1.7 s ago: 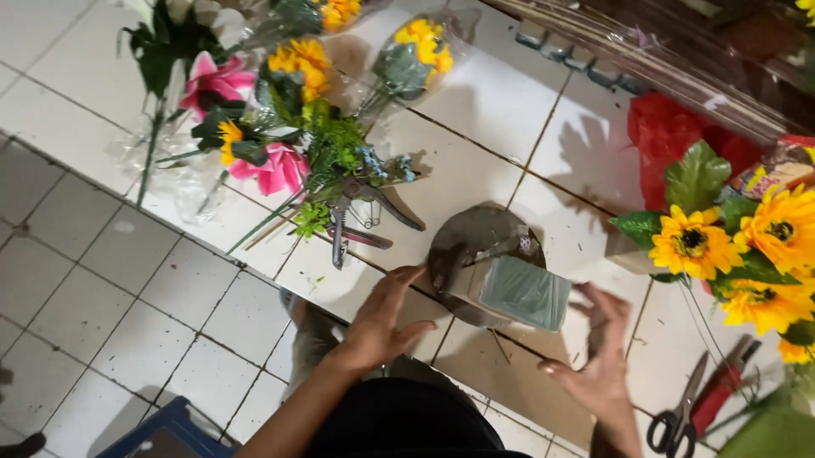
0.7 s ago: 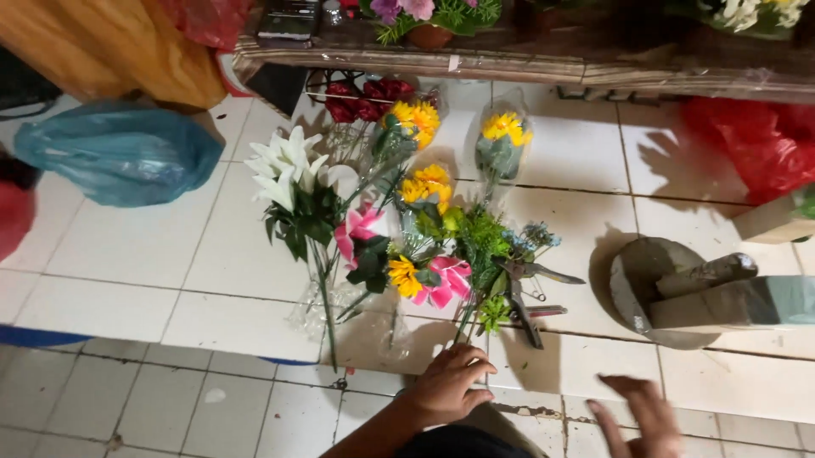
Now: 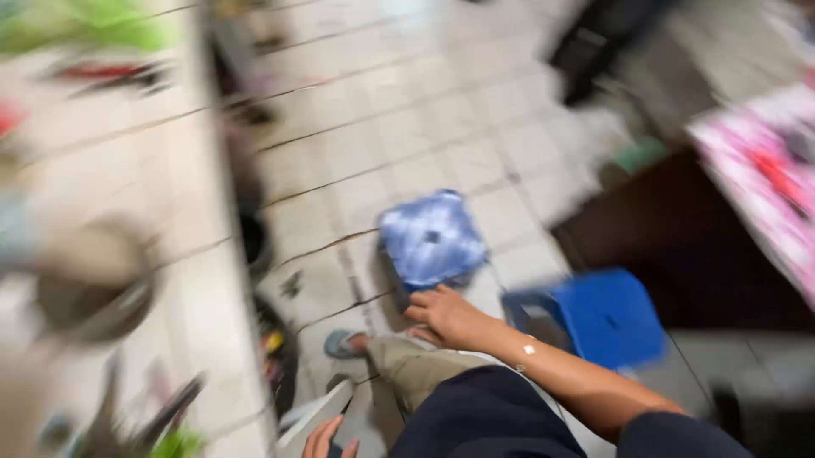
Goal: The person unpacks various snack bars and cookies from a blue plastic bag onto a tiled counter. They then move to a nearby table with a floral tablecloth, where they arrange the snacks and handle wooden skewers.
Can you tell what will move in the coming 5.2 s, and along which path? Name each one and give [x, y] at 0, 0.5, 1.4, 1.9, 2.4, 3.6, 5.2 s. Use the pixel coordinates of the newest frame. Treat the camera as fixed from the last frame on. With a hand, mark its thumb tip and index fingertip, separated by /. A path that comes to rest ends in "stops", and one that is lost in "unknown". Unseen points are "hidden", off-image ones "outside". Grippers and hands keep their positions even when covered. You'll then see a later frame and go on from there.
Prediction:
right hand: [409, 333]/[410, 319] [641, 375]/[644, 377] [813, 411]/[801, 415] outside outside outside unknown

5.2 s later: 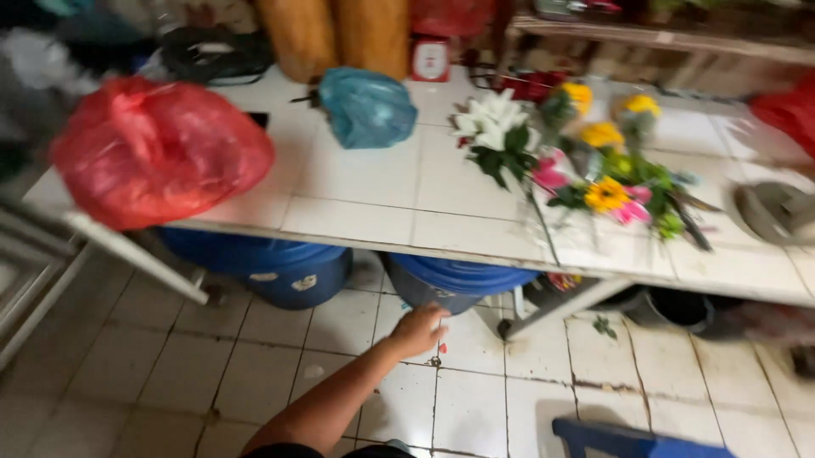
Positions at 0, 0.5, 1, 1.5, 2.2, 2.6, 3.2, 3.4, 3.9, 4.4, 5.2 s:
blue plastic bag: [367, 108] [367, 108] [370, 104] [413, 148] [426, 152] [423, 150] [421, 148] [420, 133] [407, 146] [407, 166] [410, 147]
blue Oreo pack: hidden hidden hidden hidden hidden hidden hidden [419, 50] [454, 134] [448, 44] [448, 44]
left hand: [446, 329]/[450, 315] [382, 180]/[368, 175] [378, 103]/[365, 111] [474, 204]/[480, 199] [403, 168]/[407, 131] [406, 168]/[411, 145] [415, 134]/[405, 138] [399, 106]/[395, 117] [411, 127]/[413, 132] [438, 159]/[443, 163] [426, 157]/[417, 154]

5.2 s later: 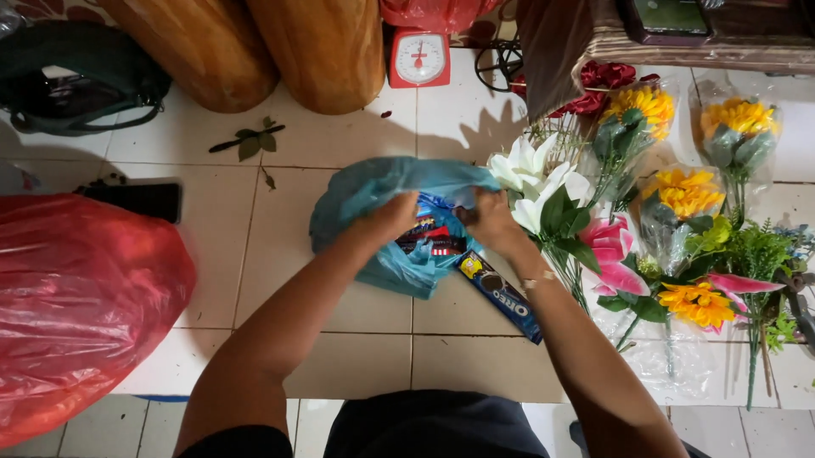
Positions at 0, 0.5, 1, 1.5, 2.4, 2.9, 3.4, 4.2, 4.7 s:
blue Oreo pack: [439, 206] [498, 236] [473, 291] [395, 298] [423, 331] stops
blue Kalpa wafer bar: hidden hidden hidden hidden hidden hidden hidden [594, 282] [521, 301]
left hand: [424, 216]/[411, 210] [487, 262]/[492, 238] [466, 312]/[453, 317] [417, 310]/[418, 300] [384, 244]/[400, 198] [383, 238]/[397, 219] [389, 255]/[396, 226] [461, 250]/[475, 213] [500, 284]/[510, 256]
right hand: [453, 215]/[468, 204] [550, 205]/[548, 201] [497, 244]/[498, 242] [430, 227]/[419, 200] [438, 227]/[447, 230] [437, 251]/[469, 249] [466, 242]/[464, 238] [615, 264]/[607, 261] [510, 303]/[546, 272]

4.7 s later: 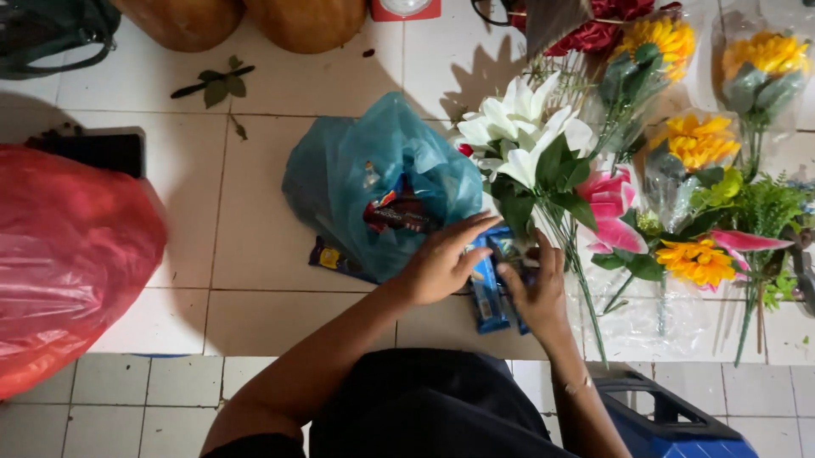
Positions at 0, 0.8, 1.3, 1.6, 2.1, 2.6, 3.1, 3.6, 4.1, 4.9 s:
blue plastic bag: [379, 184] [383, 204] [377, 203] [376, 205] [368, 209] [364, 217] [373, 213] [341, 193] [302, 175] [314, 170]
blue Kalpa wafer bar: [485, 290] [464, 304] [464, 304] [464, 304] [464, 304] [464, 304] [464, 304] [464, 304] [464, 304] [502, 282]
blue Kalpa wafer bar: [512, 265] [525, 255] [525, 255] [525, 255] [525, 255] [525, 255] [525, 255] [525, 255] [525, 255] [502, 231]
bunch of red snack bars: hidden [402, 217] [398, 216] [393, 217] [404, 200] [456, 212] [506, 244] [558, 263] [562, 277] [508, 265]
left hand: [489, 247]/[500, 218] [377, 239]/[387, 207] [384, 287]/[368, 256] [369, 286]/[365, 245] [345, 264]/[353, 236] [350, 263]/[350, 231] [347, 246]/[338, 213] [326, 207]/[309, 171] [324, 205]/[310, 177] [502, 272]/[498, 268]
right hand: [500, 267]/[540, 233] [421, 224]/[426, 227] [419, 222]/[439, 197] [383, 228]/[418, 215] [412, 211]/[424, 224] [456, 236]/[449, 231] [498, 272]/[492, 272] [544, 278]/[541, 274] [550, 286]/[546, 276] [499, 284]/[522, 257]

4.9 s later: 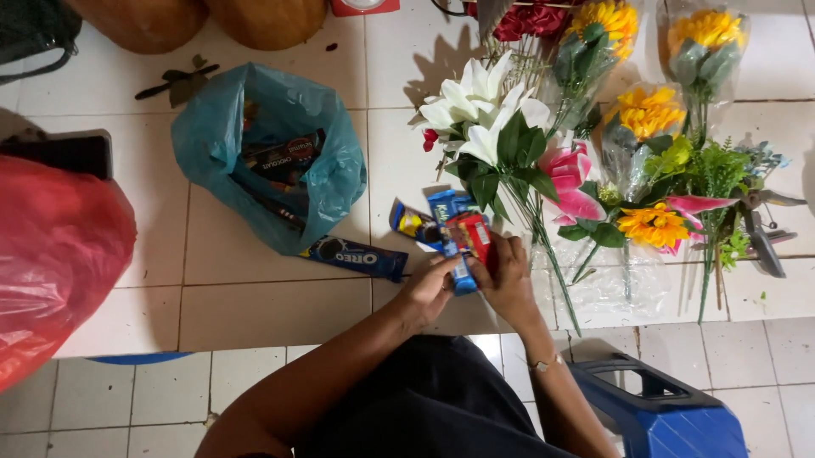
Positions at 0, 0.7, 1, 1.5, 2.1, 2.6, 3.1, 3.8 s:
blue plastic bag: [270, 155] [270, 155] [270, 155] [270, 155] [270, 155] [270, 155] [270, 155] [297, 158]
blue Oreo pack: [423, 229] [449, 211] [517, 204] [733, 258] outside [587, 248] [416, 222] [416, 222]
blue Kalpa wafer bar: [452, 239] [447, 255] [534, 259] [814, 317] outside [493, 269] [452, 228] [449, 238]
blue Kalpa wafer bar: [469, 210] [480, 241] [537, 245] [727, 310] outside [511, 234] [485, 213] [506, 214]
bunch of red snack bars: [475, 242] [484, 281] [534, 290] [695, 343] outside [519, 278] [480, 249] [496, 254]
left hand: [469, 248]/[467, 246] [481, 287]/[471, 264] [528, 304]/[517, 280] [666, 344]/[666, 317] [814, 394]/[781, 346] [515, 293]/[503, 283] [457, 255]/[446, 233] [297, 167]/[299, 182]
right hand: [468, 260]/[488, 233] [490, 294]/[496, 278] [535, 299]/[539, 275] [698, 354]/[707, 338] outside/[813, 378] [513, 284]/[521, 269] [460, 268]/[479, 239] [481, 255]/[491, 230]

